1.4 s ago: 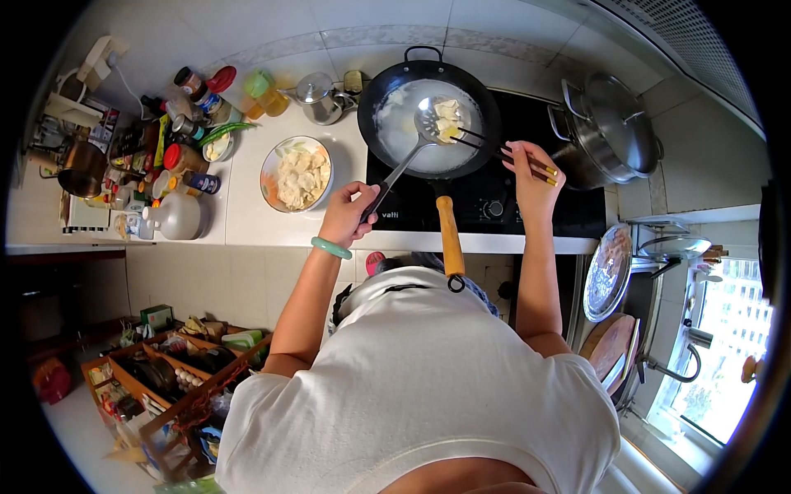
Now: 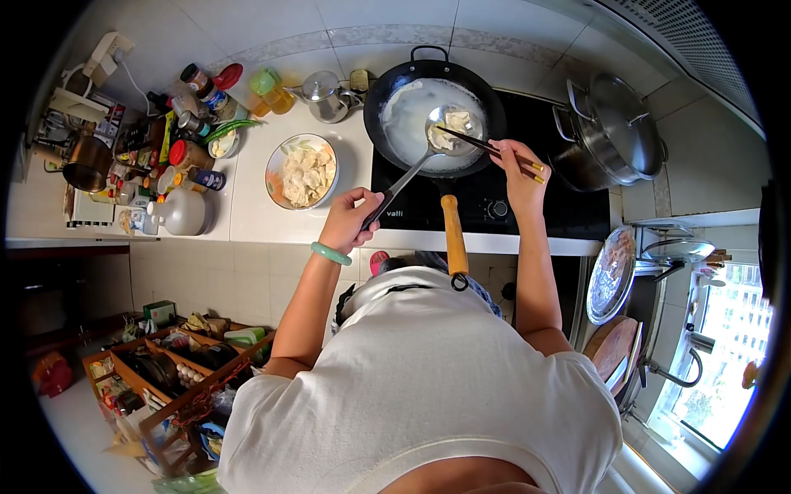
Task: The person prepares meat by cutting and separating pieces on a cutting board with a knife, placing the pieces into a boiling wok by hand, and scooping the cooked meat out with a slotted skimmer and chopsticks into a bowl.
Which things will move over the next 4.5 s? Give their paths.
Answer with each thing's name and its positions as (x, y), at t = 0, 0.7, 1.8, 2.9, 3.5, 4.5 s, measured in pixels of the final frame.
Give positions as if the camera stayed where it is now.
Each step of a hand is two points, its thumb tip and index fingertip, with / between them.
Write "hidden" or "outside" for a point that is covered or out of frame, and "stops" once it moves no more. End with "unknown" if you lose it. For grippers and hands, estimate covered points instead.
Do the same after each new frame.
metal slotted skimmer with black handle: (426, 157) (422, 172) (275, 166) (408, 150) (422, 159) (402, 145)
pair of dark chopsticks with gold ends: (492, 149) (535, 137) (516, 143) (552, 176) (508, 168) (495, 153)
left hand: (380, 191)/(379, 201) (370, 210)/(368, 219) (270, 231)/(267, 232) (366, 159)/(357, 160) (376, 166)/(370, 171) (365, 177)/(356, 169)
right hand: (504, 140)/(498, 137) (530, 117)/(524, 111) (532, 134)/(525, 131) (568, 169)/(560, 164) (515, 159)/(511, 157) (510, 145)/(503, 141)

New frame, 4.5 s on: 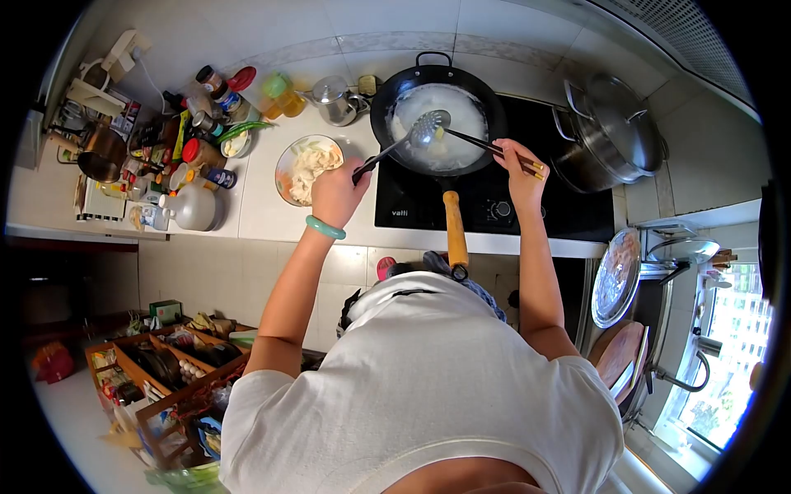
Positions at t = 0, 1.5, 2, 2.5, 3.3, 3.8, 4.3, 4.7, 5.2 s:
metal slotted skimmer with black handle: (404, 141) (443, 144) (425, 138) (406, 146) (407, 117) (394, 113) (439, 138) (439, 147) (436, 152)
pair of dark chopsticks with gold ends: (493, 148) (527, 158) (499, 141) (482, 139) (336, 122) (580, 165) (560, 177) (556, 176) (504, 146)
left hand: (369, 171)/(361, 163) (410, 153)/(403, 161) (385, 161)/(379, 166) (368, 173)/(364, 179) (373, 179)/(370, 166) (388, 134)/(381, 130) (410, 146)/(405, 151) (407, 163)/(400, 164) (402, 163)/(397, 166)
right hand: (508, 140)/(501, 137) (539, 151)/(534, 147) (513, 138)/(509, 130) (502, 132)/(496, 126) (335, 108)/(328, 107) (595, 155)/(589, 144) (584, 174)/(575, 169) (574, 170)/(566, 165) (503, 133)/(502, 134)

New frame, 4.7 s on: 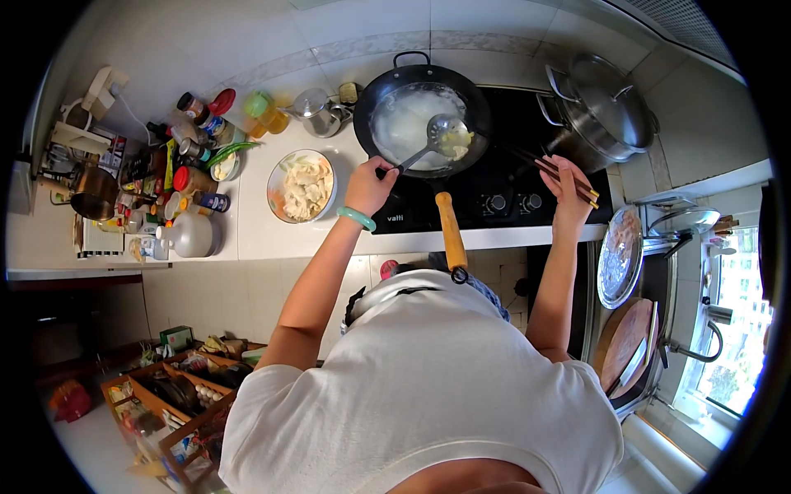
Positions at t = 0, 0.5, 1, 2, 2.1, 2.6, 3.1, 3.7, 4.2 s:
metal slotted skimmer with black handle: (425, 149) (423, 154) (414, 145) (415, 162) (416, 162) (411, 152) (404, 149) (390, 146) (388, 144)
pair of dark chopsticks with gold ends: (546, 165) (491, 140) (490, 140) (506, 135) (510, 135) (486, 139) (483, 134) (484, 137) (476, 137)
left hand: (396, 169)/(389, 171) (390, 169)/(385, 173) (386, 171)/(381, 162) (372, 179)/(367, 183) (374, 180)/(370, 184) (366, 180)/(363, 183) (360, 181)/(358, 185) (350, 181)/(348, 182) (349, 180)/(347, 182)
right hand: (565, 158)/(555, 153) (489, 128)/(487, 129) (493, 125)/(491, 126) (514, 119)/(510, 118) (517, 121)/(512, 120) (491, 126)/(487, 123) (508, 124)/(503, 122) (498, 125)/(493, 120) (493, 127)/(488, 121)

